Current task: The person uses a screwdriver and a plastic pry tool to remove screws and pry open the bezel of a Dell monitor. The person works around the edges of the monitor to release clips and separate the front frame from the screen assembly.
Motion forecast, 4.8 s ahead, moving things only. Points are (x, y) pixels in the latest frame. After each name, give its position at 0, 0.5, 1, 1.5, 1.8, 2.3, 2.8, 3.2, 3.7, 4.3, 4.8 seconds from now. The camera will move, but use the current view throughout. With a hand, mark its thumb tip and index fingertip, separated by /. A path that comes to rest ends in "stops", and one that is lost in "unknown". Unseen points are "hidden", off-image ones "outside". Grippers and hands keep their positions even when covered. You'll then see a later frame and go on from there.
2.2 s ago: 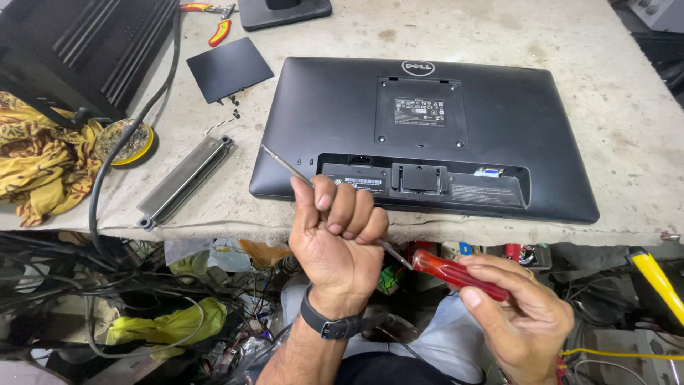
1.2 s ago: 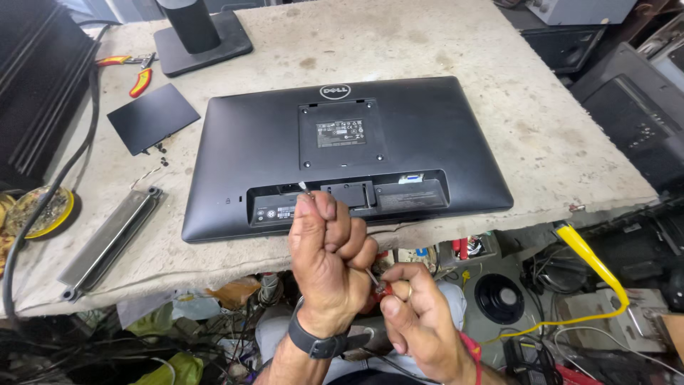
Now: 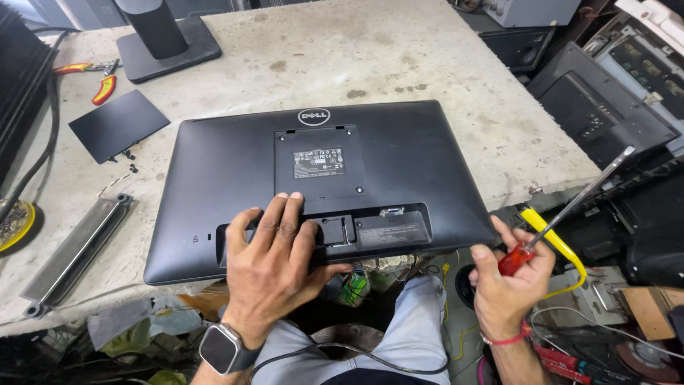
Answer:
black Dell monitor: (321, 184) (310, 120) (310, 123) (310, 97) (298, 99) (304, 93) (327, 136) (339, 153) (362, 124) (539, 39) (533, 32)
red-handled screwdriver: (556, 219) (648, 85) (622, 68) (632, 21) (628, 3) (556, 100) (516, 160) (541, 148) (577, 103) (586, 136) outside
left hand: (348, 260)/(309, 220) (345, 154)/(291, 120) (327, 134)/(302, 128) (269, 81)/(267, 75) (95, 68)/(94, 74) outside (123, 225)/(75, 197) (192, 273)/(152, 267) (220, 298)/(137, 174) (661, 159)/outside (621, 157)/outside
right hand: (478, 248)/(519, 238) (526, 125)/(575, 112) (545, 127)/(551, 110) (554, 78)/(560, 83) (550, 72)/(558, 79) (546, 76)/(520, 77) (540, 113)/(518, 109) (521, 142)/(525, 140) (549, 114)/(541, 119) (570, 120)/(552, 132) (611, 119)/(607, 116)

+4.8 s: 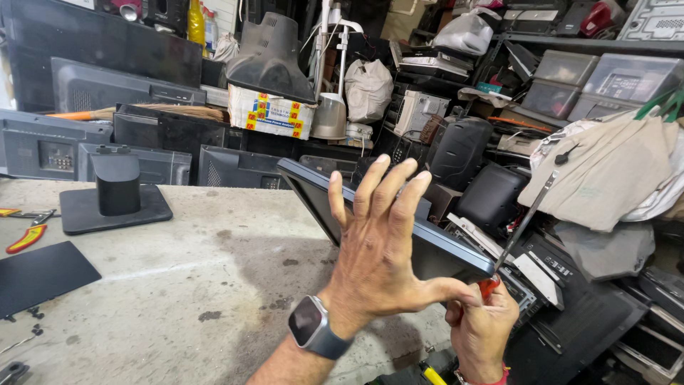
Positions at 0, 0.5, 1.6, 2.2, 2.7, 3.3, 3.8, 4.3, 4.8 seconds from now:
black Dell monitor: (422, 241) (381, 250) (352, 307) (362, 261) (291, 201) (293, 194) (291, 191) (282, 189) (283, 187)
red-handled screwdriver: (513, 244) (530, 287) (448, 282) (497, 251) (470, 116) (472, 120) (461, 128) (411, 124) (414, 117)
left hand: (470, 300)/(415, 179) (234, 178)/(285, 179) outside/(260, 313) (294, 291)/(264, 241) (175, 66)/(178, 74) (171, 65)/(162, 78) (166, 67)/(155, 77) (161, 49)/(163, 68) (164, 30)/(174, 61)
right hand: (466, 285)/(465, 283) (475, 296)/(470, 267) (431, 306)/(423, 304) (465, 277)/(455, 253) (432, 139)/(417, 154) (424, 146)/(406, 145) (412, 153)/(406, 138) (385, 150)/(382, 133) (384, 147)/(385, 129)

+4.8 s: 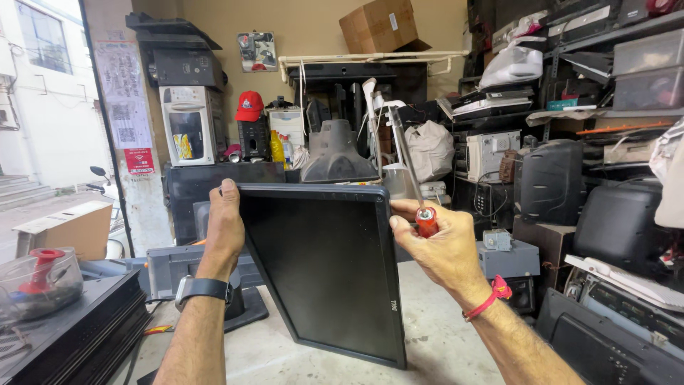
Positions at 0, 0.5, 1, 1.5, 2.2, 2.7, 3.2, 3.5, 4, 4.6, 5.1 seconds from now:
black Dell monitor: (323, 273) (331, 264) (337, 256) (338, 253) (356, 285) (325, 361) (325, 371) (315, 353) outside outside outside
red-handled screwdriver: (416, 187) (418, 247) (422, 251) (417, 268) (444, 253) (392, 297) (391, 303) (392, 316) outside outside outside
left hand: (224, 181)/(237, 195) (238, 175)/(245, 184) (249, 168)/(253, 184) (250, 168)/(255, 188) (279, 256)/(283, 286) (274, 315)/(259, 328) (329, 351)/(311, 367) outside outside outside outside
right hand: (395, 221)/(394, 204) (407, 275)/(405, 259) (408, 274)/(420, 270) (407, 275)/(421, 273) (410, 292)/(411, 259) (379, 312)/(373, 321) (377, 320)/(377, 326) (377, 334)/(379, 339) outside outside outside

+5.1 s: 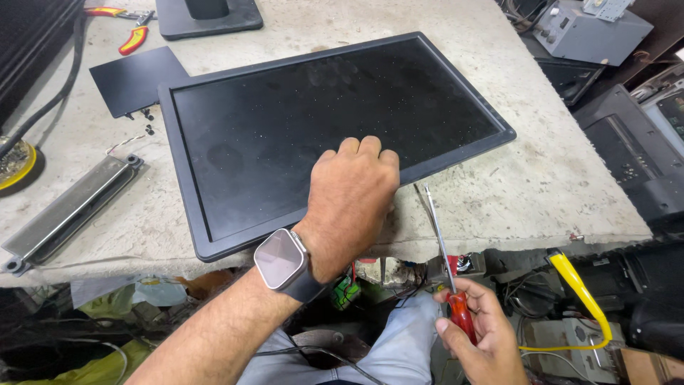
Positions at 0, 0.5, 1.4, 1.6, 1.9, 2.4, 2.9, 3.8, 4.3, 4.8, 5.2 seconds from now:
black Dell monitor: (326, 130) (334, 142) (342, 152) (344, 153) (353, 152) (357, 154) (362, 153) (359, 137) (421, 114) (384, 74) (350, 37)
red-handled screwdriver: (450, 275) (445, 294) (439, 288) (440, 289) (441, 291) (435, 284) (431, 281) (487, 280) (539, 242) (629, 177) outside
left hand: (371, 197)/(379, 178) (395, 211)/(387, 193) (417, 213)/(424, 187) (421, 215)/(420, 186) (389, 214)/(407, 198) (394, 213)/(399, 206) (408, 217)/(403, 204) (439, 192)/(435, 184) (502, 107)/(436, 72) (495, 29)/(467, 8) outside
right hand: (442, 324)/(453, 281) (451, 333)/(454, 294) (442, 318)/(443, 286) (445, 321)/(444, 288) (446, 323)/(445, 290) (440, 311)/(436, 279) (441, 299)/(427, 272) (461, 318)/(479, 293) (528, 270)/(508, 268) (620, 188)/(616, 158) outside

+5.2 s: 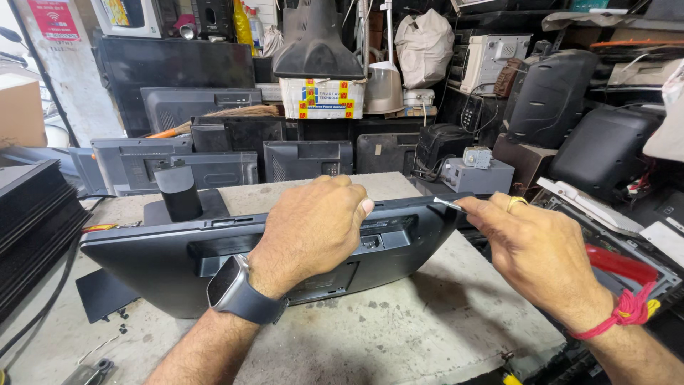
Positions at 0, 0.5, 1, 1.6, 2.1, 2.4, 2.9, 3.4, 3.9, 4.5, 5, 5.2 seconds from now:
black Dell monitor: (294, 257) (274, 254) (265, 249) (277, 246) (278, 246) (278, 245) (269, 245) (289, 248) (285, 249) (282, 244) (277, 246) (274, 254)
red-handled screwdriver: (545, 241) (532, 210) (522, 182) (503, 202) (501, 194) (514, 178) (514, 151) (486, 197) (486, 217) (503, 199) (523, 165) (538, 192)
left hand: (368, 207)/(354, 215) (365, 199)/(352, 207) (361, 199)/(352, 204) (363, 178)/(347, 193) (364, 174)/(346, 193) (364, 180)/(350, 194) (367, 184)/(353, 196) (361, 168)/(354, 176) (349, 166)/(344, 172) (359, 181)/(349, 189) (369, 226)/(355, 195) (380, 240)/(357, 215)
right hand: (477, 222)/(459, 196) (443, 215)/(416, 196) (452, 204)/(408, 190) (424, 196)/(407, 183) (421, 196)/(408, 183) (432, 191)/(408, 182) (418, 188)/(401, 178) (411, 187)/(398, 175) (422, 196)/(420, 186) (424, 192)/(418, 181) (430, 192)/(423, 185) (444, 211)/(431, 201)

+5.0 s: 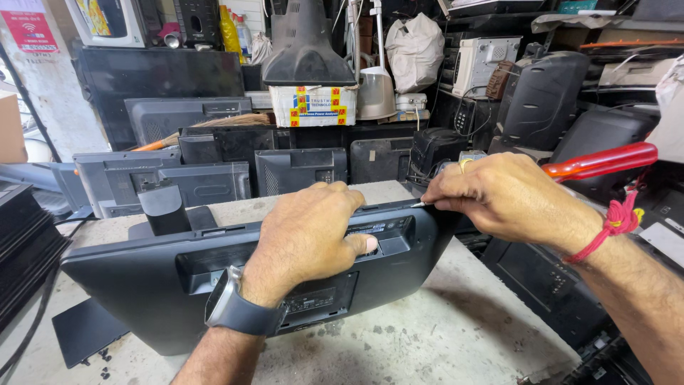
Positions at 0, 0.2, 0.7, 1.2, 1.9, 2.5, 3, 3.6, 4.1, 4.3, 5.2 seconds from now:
black Dell monitor: (273, 273) (269, 282) (295, 334) (309, 336) (305, 326) (296, 328) (294, 329) (299, 328) (302, 321) stops
red-handled screwdriver: (540, 176) (559, 206) (606, 321) (559, 365) (537, 366) (534, 318) (516, 301) outside (534, 304) (503, 272) (530, 280)
left hand: (373, 246)/(356, 211) (387, 262)/(359, 234) (403, 329)/(393, 309) (386, 363)/(389, 360) (386, 369)/(390, 352) (390, 369)/(389, 359) (389, 371)/(392, 354) (417, 358)/(414, 347) (410, 349)/(405, 332) stops
right hand: (438, 206)/(429, 199) (454, 228)/(440, 217) (513, 316)/(481, 290) (494, 359)/(460, 337) (477, 360)/(449, 347) (485, 352)/(440, 335) (473, 349)/(433, 339) (458, 383)/(440, 352) (479, 338)/(453, 330) (469, 328)/(453, 324) (481, 329)/(464, 323)

